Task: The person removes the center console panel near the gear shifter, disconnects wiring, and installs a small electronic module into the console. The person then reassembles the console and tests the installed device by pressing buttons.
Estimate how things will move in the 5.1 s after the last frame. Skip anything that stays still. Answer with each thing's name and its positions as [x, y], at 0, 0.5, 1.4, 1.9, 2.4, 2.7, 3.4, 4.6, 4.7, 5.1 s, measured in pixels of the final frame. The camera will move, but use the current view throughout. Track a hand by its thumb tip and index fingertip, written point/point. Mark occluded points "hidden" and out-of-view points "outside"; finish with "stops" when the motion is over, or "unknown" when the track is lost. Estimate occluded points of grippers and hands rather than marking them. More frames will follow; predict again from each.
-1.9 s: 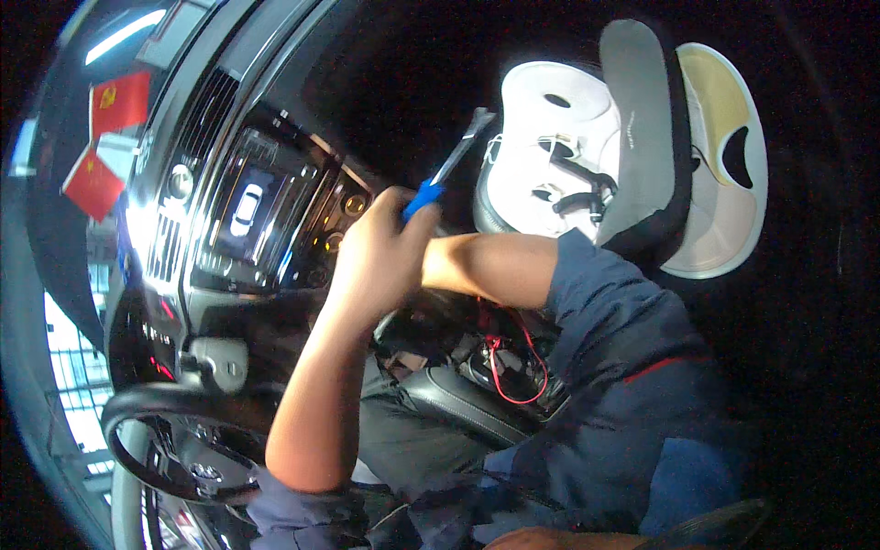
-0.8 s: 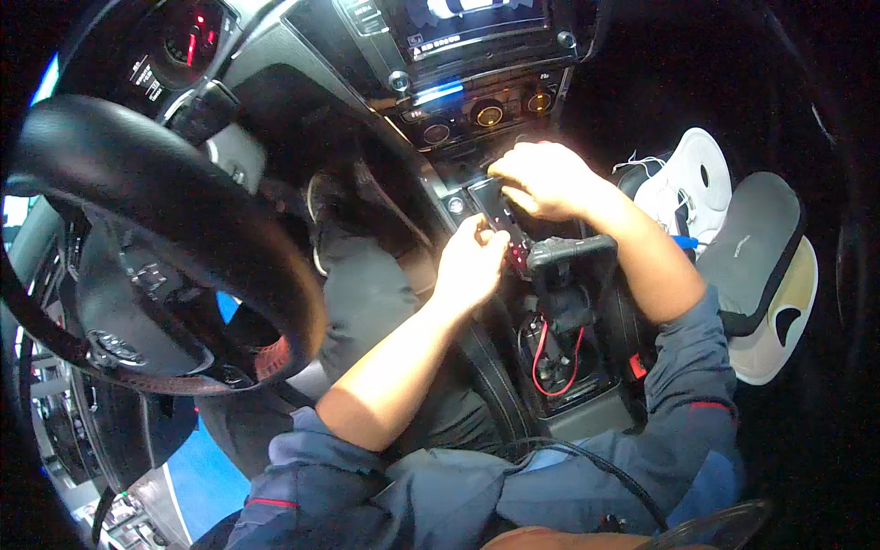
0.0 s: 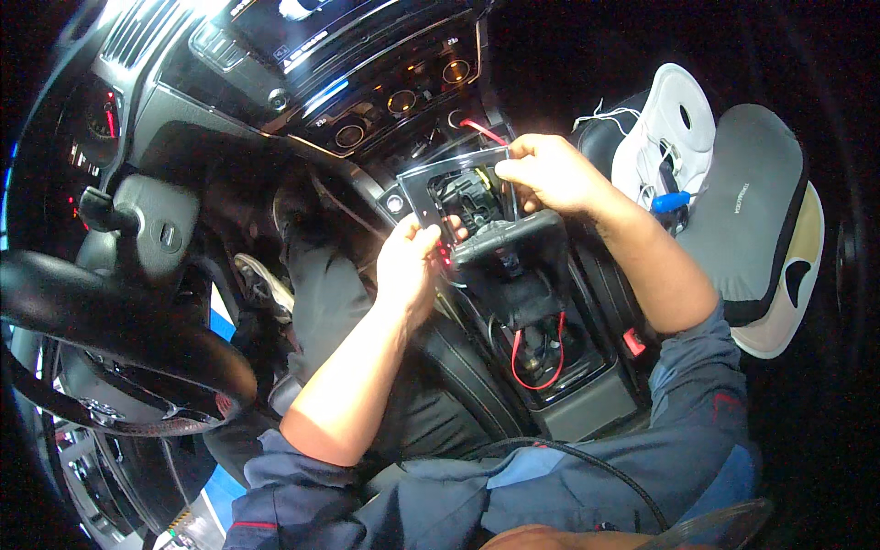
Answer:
gear shifter trim frame: [465, 199] [479, 226] [477, 253] [480, 253] [482, 225] [481, 209] [487, 190] [454, 216] [461, 220] [480, 200]
left hand: [435, 222]/[442, 215] [463, 243]/[467, 264] [424, 252]/[474, 265] [432, 256]/[477, 262] [425, 239]/[428, 247] [447, 189]/[447, 201] [438, 141]/[443, 177] [376, 146]/[400, 160] [397, 163]/[408, 166] [409, 190]/[393, 171]
right hand: [501, 170]/[505, 172] [502, 202]/[477, 188] [527, 247]/[512, 231] [539, 243]/[525, 234] [525, 228]/[505, 195] [513, 210]/[499, 182] [532, 248]/[530, 251] [532, 262]/[517, 253] [536, 268]/[517, 250] [513, 218]/[504, 215]

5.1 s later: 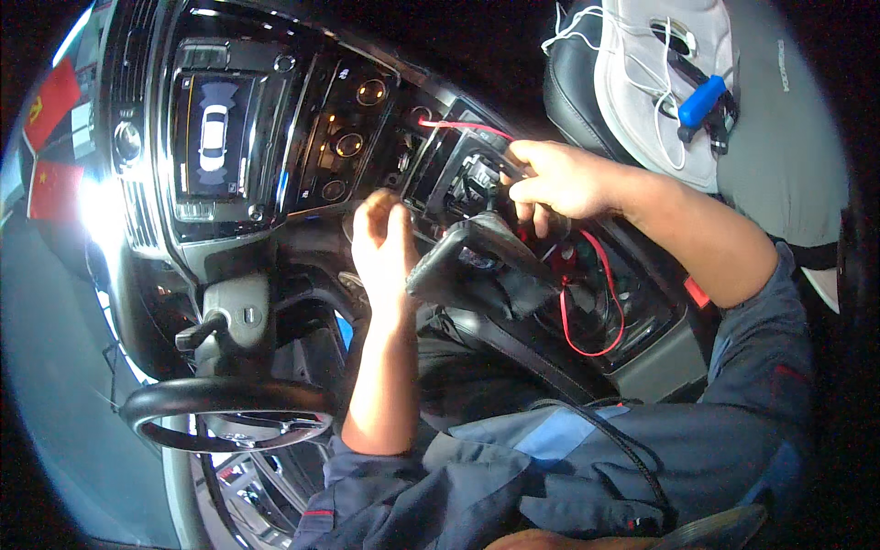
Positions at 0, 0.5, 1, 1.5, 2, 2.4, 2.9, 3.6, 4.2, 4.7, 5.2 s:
blue-handled pry tool: [710, 94] [710, 94] [710, 94] [710, 94] [710, 94] [710, 94] [710, 94] [710, 94] [710, 94] [678, 88] [711, 91]
gear shifter trim frame: [474, 186] [532, 191] [551, 206] [530, 236] [553, 226] [561, 225] [562, 194] [539, 169] [548, 186] [515, 174] [537, 188]
left hand: [409, 204]/[394, 190] [502, 243]/[498, 239] [521, 255]/[515, 248] [482, 269]/[472, 250] [445, 198]/[385, 213] [442, 204]/[383, 215] [427, 252]/[413, 235] [469, 234]/[439, 209] [486, 247]/[468, 201] [481, 228]/[454, 194] [480, 229]/[467, 207]
right hand: [513, 192]/[509, 187] [544, 189]/[568, 181] [581, 224]/[598, 212] [561, 220]/[585, 214] [573, 227]/[590, 223] [573, 228]/[589, 225] [583, 209]/[592, 196] [576, 176]/[571, 151] [565, 209]/[572, 200] [624, 72]/[642, 72] [423, 153]/[424, 137]

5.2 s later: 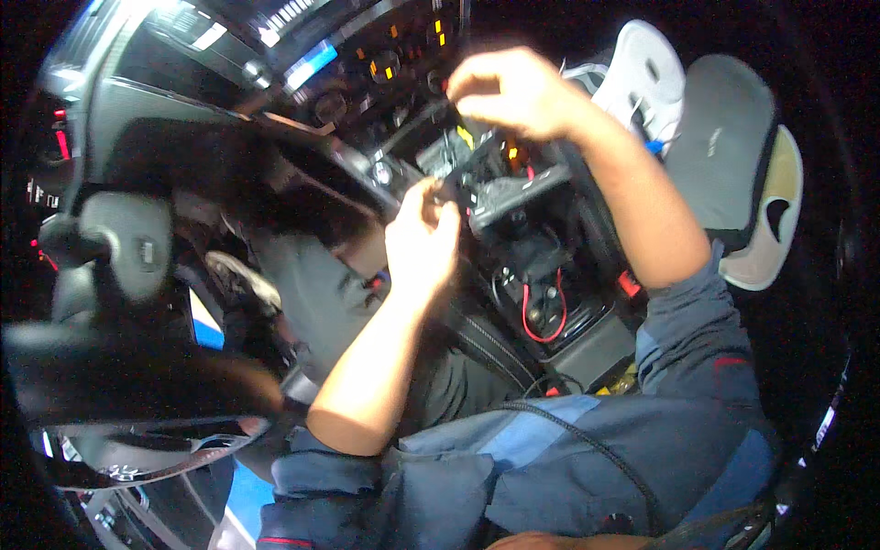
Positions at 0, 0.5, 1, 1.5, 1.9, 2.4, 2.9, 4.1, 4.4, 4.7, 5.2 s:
left hand: [449, 206]/[434, 183] [431, 227]/[429, 198] [419, 222]/[424, 189] [433, 240]/[432, 192] [427, 239]/[431, 192] [424, 231]/[432, 192] [417, 215]/[422, 185] [390, 189]/[372, 164] [389, 193]/[371, 162] [385, 202]/[369, 166] [365, 195]/[353, 180]
right hand: [463, 108]/[455, 97] [465, 145]/[471, 138] [479, 148]/[480, 164] [427, 155]/[417, 170] [409, 146]/[406, 170] [409, 150]/[402, 171] [412, 154]/[413, 172] [423, 173]/[409, 162] [427, 182]/[413, 155] [433, 185]/[414, 160] [417, 170]/[405, 174]

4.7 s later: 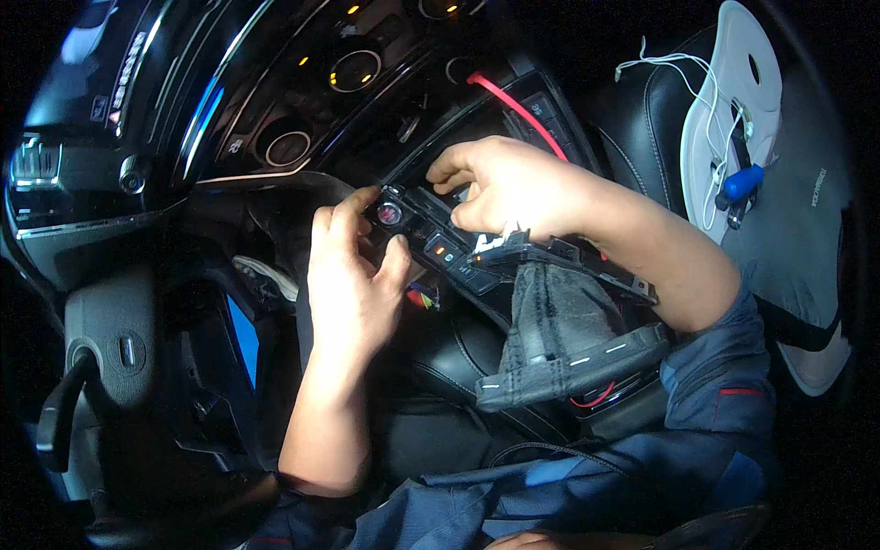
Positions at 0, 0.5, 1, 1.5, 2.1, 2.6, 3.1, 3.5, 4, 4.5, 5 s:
gear shifter trim frame: [553, 268] [553, 268] [553, 268] [545, 235] [509, 227] [519, 237] [535, 229] [489, 202] [486, 223] [504, 227] [491, 223]
left hand: [397, 243]/[374, 195] [373, 230]/[357, 211] [408, 222]/[368, 212] [413, 228]/[368, 218] [412, 226]/[366, 220] [409, 229]/[384, 246] [482, 251]/[480, 231] [464, 233]/[413, 200] [453, 239]/[422, 199] [470, 244]/[425, 222] [441, 234]/[420, 209]
right hand: [462, 217]/[440, 173] [437, 200]/[427, 196] [462, 167]/[445, 180] [571, 226]/[522, 212] [504, 127]/[480, 150] [525, 187]/[535, 185] [595, 132]/[509, 161] [519, 133]/[465, 123] [471, 209]/[441, 201] [475, 220]/[440, 208] [459, 220]/[449, 205]

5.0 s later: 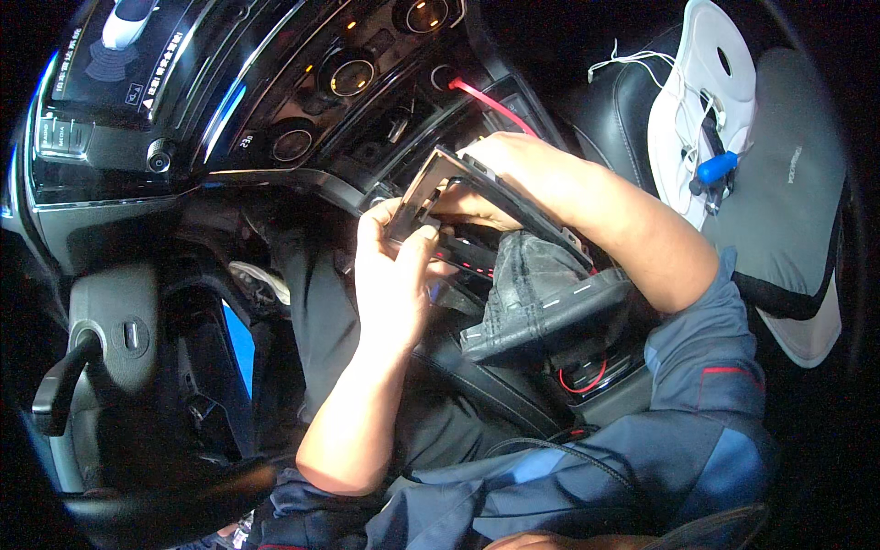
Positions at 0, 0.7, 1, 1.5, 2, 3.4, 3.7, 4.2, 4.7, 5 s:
gear shifter trim frame: [474, 217] [472, 217] [474, 215] [470, 212] [510, 255] [517, 249] [491, 230] [508, 257] [520, 274] [511, 249]
left hand: [427, 226]/[408, 205] [459, 233]/[414, 204] [459, 232]/[417, 207] [455, 238]/[416, 213] [500, 269]/[460, 230] [492, 263]/[489, 240] [487, 270]/[475, 236] [500, 263]/[501, 249] [514, 277]/[521, 257] [509, 273]/[502, 239]
right hand: [443, 212]/[435, 201] [444, 217]/[455, 195] [452, 214]/[447, 198] [458, 222]/[445, 203] [442, 185]/[437, 169] [593, 219]/[570, 225] [590, 191]/[578, 167] [585, 266]/[595, 217] [570, 288]/[572, 233] [596, 251]/[584, 180]

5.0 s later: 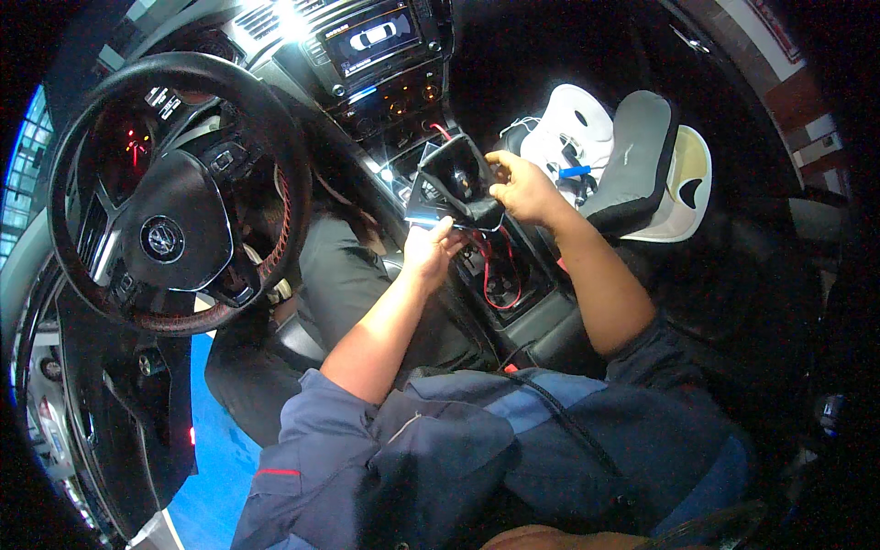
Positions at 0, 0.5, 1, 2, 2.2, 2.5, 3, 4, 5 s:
gear shifter trim frame: [451, 201] [453, 201] [455, 168] [446, 121] [439, 188] [409, 320] [379, 406] [362, 385] [357, 430]
left hand: [449, 219]/[446, 208] [437, 208]/[439, 199] [439, 186]/[439, 186] [406, 140]/[414, 130] [443, 215]/[409, 187] [365, 370]/[330, 327] [320, 435]/[289, 391] [298, 355]/[312, 343] [291, 426]/[278, 399]
right hand: [492, 190]/[484, 160] [495, 177]/[478, 144] [491, 166]/[498, 149] [538, 113]/[506, 110] [478, 230]/[468, 135] [440, 363]/[369, 285] [437, 435]/[356, 404] [380, 348]/[327, 351] [403, 429]/[342, 375]

